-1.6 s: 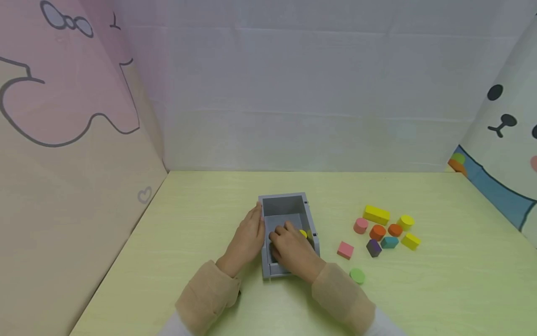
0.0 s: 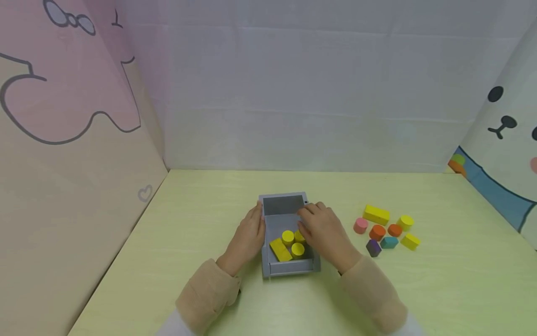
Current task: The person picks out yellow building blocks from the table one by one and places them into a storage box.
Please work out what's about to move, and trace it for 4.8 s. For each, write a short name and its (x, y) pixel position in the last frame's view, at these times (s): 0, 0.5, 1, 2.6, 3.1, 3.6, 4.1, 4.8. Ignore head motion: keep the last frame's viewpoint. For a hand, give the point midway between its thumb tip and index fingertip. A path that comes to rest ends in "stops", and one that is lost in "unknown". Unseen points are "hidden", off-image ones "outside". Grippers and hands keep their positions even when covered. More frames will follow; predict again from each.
right hand: (297, 220) (314, 214) (332, 208) (372, 210) (373, 212) (374, 213) (374, 213) (372, 209)

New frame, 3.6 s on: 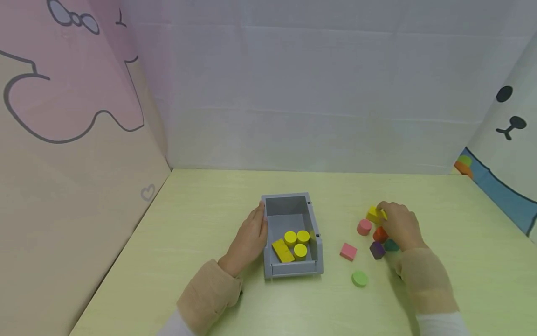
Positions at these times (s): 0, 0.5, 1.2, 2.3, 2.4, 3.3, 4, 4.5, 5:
long yellow rectangular block: (378, 215) (378, 215) (376, 210) (343, 205) (339, 205) (303, 206) (289, 213) (288, 220) (289, 224)
right hand: (378, 215) (378, 214) (376, 211) (345, 207) (342, 207) (304, 212) (290, 217) (288, 222) (289, 224)

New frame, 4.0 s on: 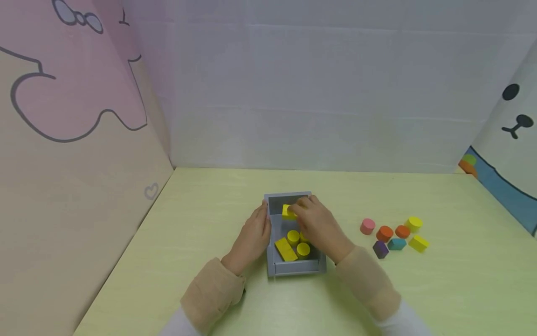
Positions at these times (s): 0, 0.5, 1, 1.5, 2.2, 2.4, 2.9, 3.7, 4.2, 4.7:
long yellow rectangular block: (292, 212) (291, 219) (292, 223) stops
right hand: (293, 216) (291, 221) (292, 223) (292, 225) (293, 225) (293, 224) (294, 220) (329, 208) (365, 203) (393, 211)

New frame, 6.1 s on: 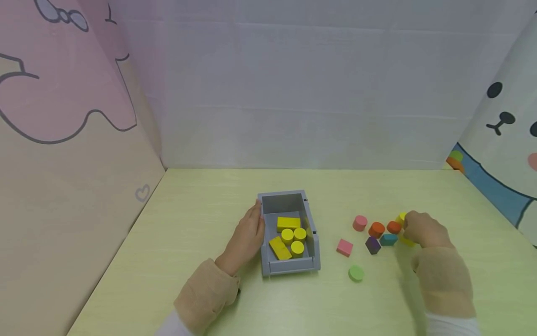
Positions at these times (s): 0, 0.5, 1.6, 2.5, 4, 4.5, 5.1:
small yellow rectangular block: (408, 238) (407, 238) (373, 212) (322, 217) hidden hidden hidden
right hand: (406, 232) (407, 231) (379, 214) (322, 216) (298, 241) (296, 239) (292, 245)

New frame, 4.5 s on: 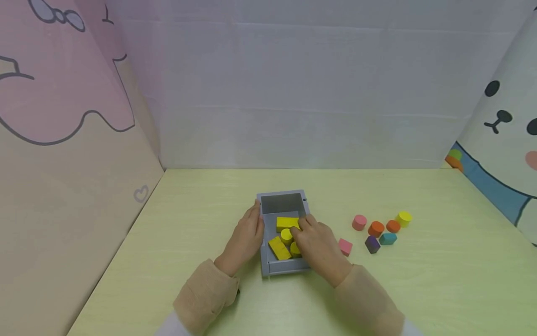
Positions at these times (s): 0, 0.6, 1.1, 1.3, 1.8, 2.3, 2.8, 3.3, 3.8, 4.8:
right hand: (295, 239) (292, 245) (299, 233) (306, 226) (328, 211) (351, 204) (371, 203) (389, 205) (396, 213) (397, 213)

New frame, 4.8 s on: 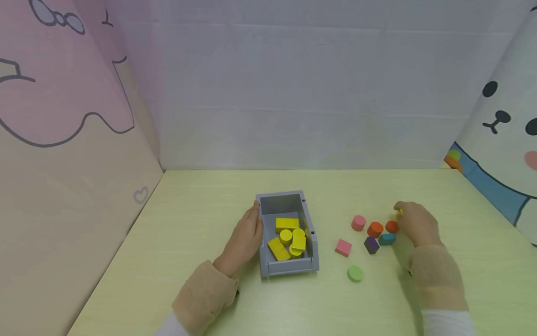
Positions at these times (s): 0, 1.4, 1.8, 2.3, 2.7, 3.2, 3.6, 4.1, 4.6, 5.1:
yellow cylinder block: (400, 215) (346, 207) (327, 210) (304, 217) (290, 227) (279, 240) (277, 244) (277, 245) (277, 245) hidden
right hand: (396, 214) (344, 206) (325, 209) (303, 218) (288, 230) (277, 242) (276, 249) stops

